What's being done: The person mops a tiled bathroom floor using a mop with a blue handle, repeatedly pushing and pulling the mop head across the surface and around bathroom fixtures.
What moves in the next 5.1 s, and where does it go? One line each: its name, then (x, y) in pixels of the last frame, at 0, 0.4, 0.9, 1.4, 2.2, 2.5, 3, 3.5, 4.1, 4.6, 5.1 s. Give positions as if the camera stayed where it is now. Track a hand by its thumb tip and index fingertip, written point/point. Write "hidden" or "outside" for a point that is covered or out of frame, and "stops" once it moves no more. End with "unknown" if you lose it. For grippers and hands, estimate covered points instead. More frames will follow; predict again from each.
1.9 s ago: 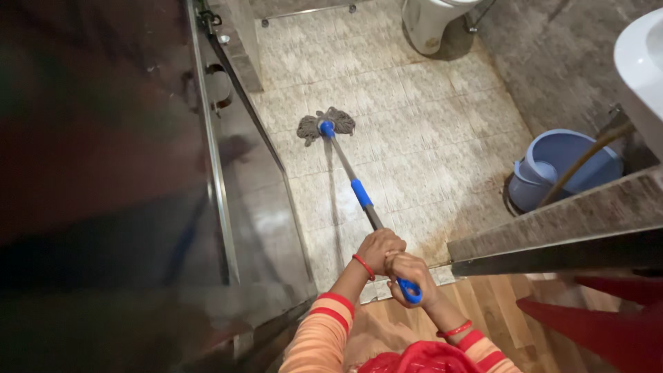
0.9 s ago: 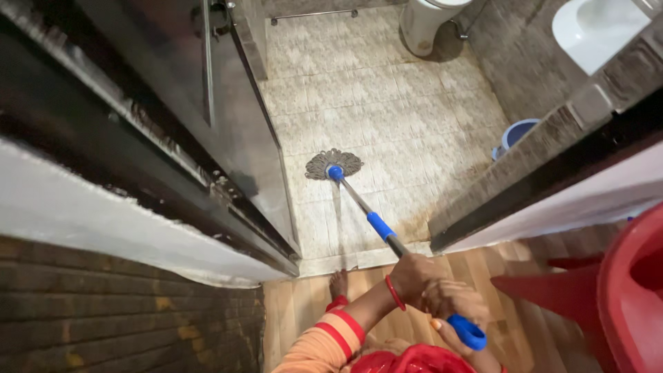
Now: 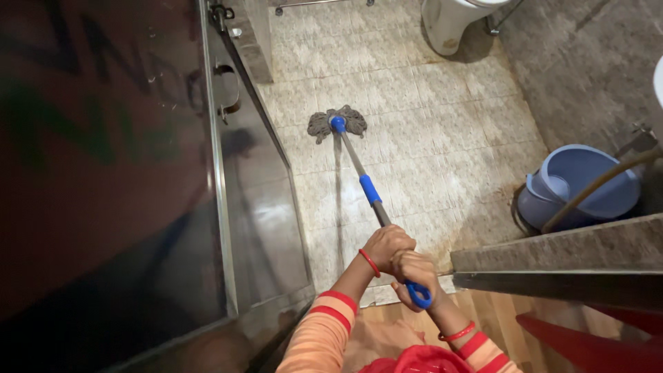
string mop with blue and steel handle: (370, 190) (379, 241) outside (415, 324) (364, 228) (383, 290) outside (415, 310) (377, 218) (414, 334) outside
left hand: (410, 262)/(402, 254) (422, 312)/(411, 304) outside outside (398, 296)/(389, 295) (424, 364)/(414, 357) outside outside (404, 295)/(401, 287) outside outside
right hand: (394, 281)/(405, 281) (413, 355)/(422, 355) outside outside (381, 339)/(387, 339) outside outside outside (390, 331)/(397, 328) outside outside

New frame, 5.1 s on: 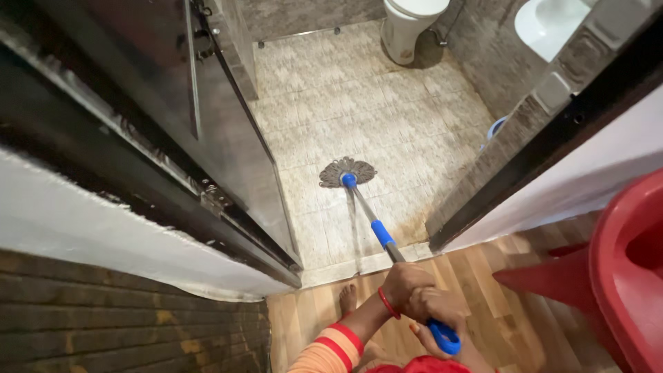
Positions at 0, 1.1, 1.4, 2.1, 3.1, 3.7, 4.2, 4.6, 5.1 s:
string mop with blue and steel handle: (382, 233) (357, 146) (381, 197) (415, 233) (382, 180) (389, 242) (397, 190) (400, 161) (431, 205)
left hand: (434, 299)/(430, 288) (387, 202)/(383, 195) (419, 260)/(413, 250) (463, 312)/(468, 299) (400, 244)/(400, 239) (420, 313)/(418, 304) (419, 266)/(420, 255) (407, 228)/(409, 223) (451, 278)/(449, 268)
right hand: (416, 319)/(427, 321) (369, 211)/(378, 208) (402, 273)/(408, 274) (451, 325)/(461, 328) (378, 257)/(384, 255) (392, 335)/(400, 339) (394, 263)/(403, 269) (391, 229)/(395, 230) (433, 287)/(441, 289)

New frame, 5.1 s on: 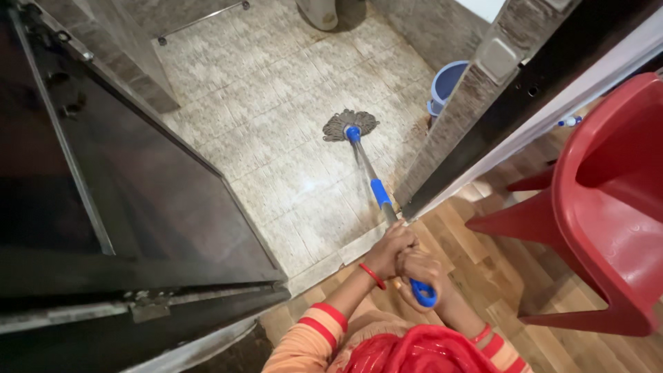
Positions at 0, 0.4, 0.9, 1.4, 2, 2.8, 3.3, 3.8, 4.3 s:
string mop with blue and steel handle: (380, 193) (383, 189) (350, 108) (347, 82) (389, 171) (409, 197) (347, 135) (352, 170) (388, 244)
left hand: (417, 257)/(412, 248) (421, 253)/(418, 250) (382, 170)/(380, 165) (372, 144)/(368, 138) (431, 242)/(428, 230) (490, 268)/(477, 257) (398, 200)/(393, 190) (408, 236)/(399, 226) (477, 313)/(473, 295)
right hand: (400, 281)/(408, 281) (405, 283)/(416, 283) (358, 174)/(367, 172) (353, 136)/(357, 134) (438, 252)/(442, 250) (518, 296)/(523, 289) (386, 200)/(394, 198) (404, 250)/(411, 247) (509, 356)/(510, 346)

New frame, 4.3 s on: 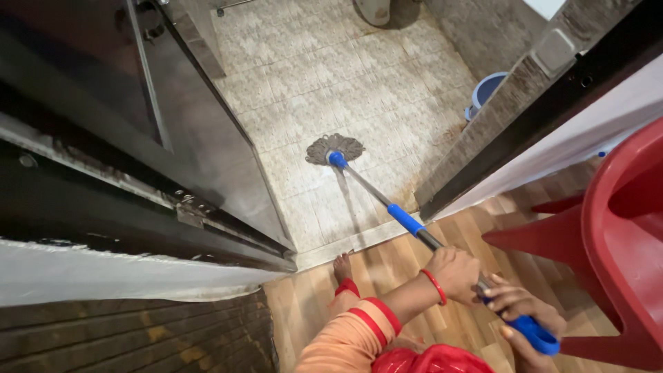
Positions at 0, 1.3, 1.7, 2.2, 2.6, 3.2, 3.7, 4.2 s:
string mop with blue and steel handle: (405, 219) (341, 167) (355, 227) (343, 210) (319, 148) (319, 158) (338, 217) (324, 181)
left hand: (478, 298)/(477, 282) (387, 231)/(382, 221) (413, 286)/(404, 279) (404, 287)/(396, 271) (372, 212)/(367, 204) (361, 227)/(356, 218) (391, 285)/(387, 274) (374, 245)/(368, 241)
right hand: (503, 327)/(505, 319) (375, 250)/(383, 248) (406, 325)/(412, 325) (382, 307)/(395, 307) (343, 220)/(354, 220) (342, 238)/(348, 235) (378, 319)/(382, 312) (359, 281)/(370, 273)

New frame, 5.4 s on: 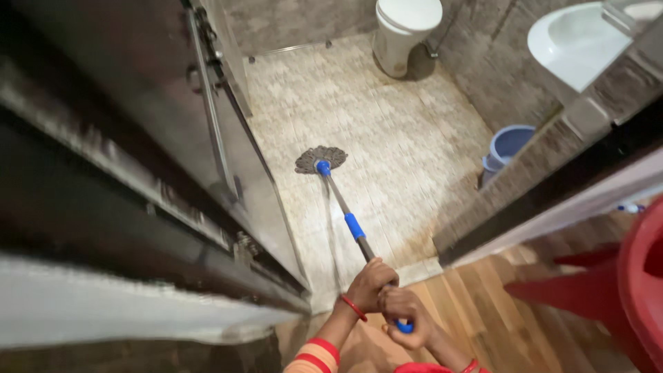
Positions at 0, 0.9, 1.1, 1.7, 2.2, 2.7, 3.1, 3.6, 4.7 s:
string mop with blue and steel handle: (354, 226) (363, 214) (351, 181) (348, 171) (386, 228) (376, 216) (342, 163) (337, 156) (390, 223)
left hand: (397, 293)/(393, 285) (423, 292)/(419, 278) (407, 249)/(399, 238) (390, 232)/(385, 221) (436, 284)/(434, 278) (427, 286)/(421, 273) (382, 222)/(373, 218) (367, 211)/(363, 200) (441, 309)/(435, 292)
right hand: (388, 328)/(398, 321) (419, 311)/(423, 304) (395, 260)/(401, 254) (382, 244)/(386, 241) (444, 321)/(446, 314) (432, 315)/(436, 306) (367, 238)/(375, 234) (356, 227)/(361, 222) (441, 336)/(446, 327)

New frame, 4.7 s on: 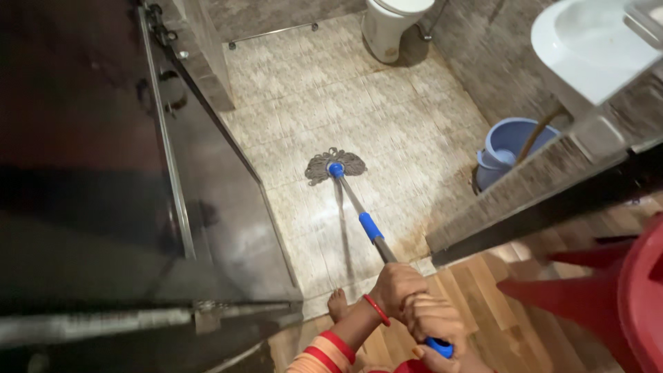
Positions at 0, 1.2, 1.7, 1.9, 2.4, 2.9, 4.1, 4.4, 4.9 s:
string mop with blue and steel handle: (370, 227) (362, 225) (368, 214) (360, 185) (346, 157) (386, 193) (335, 102) (346, 118) (374, 148)
left hand: (423, 314)/(416, 296) (413, 308)/(407, 294) (427, 302)/(421, 286) (414, 269)/(410, 254) (379, 230)/(372, 225) (444, 265)/(437, 248) (368, 165)/(363, 158) (380, 182)/(374, 175) (425, 212)/(424, 192)
right hand: (418, 352)/(424, 341) (401, 342)/(406, 336) (425, 336)/(424, 325) (404, 285)/(408, 282) (362, 247)/(369, 242) (444, 286)/(444, 281) (355, 164)/(360, 157) (366, 183)/(372, 177) (426, 222)/(423, 217)

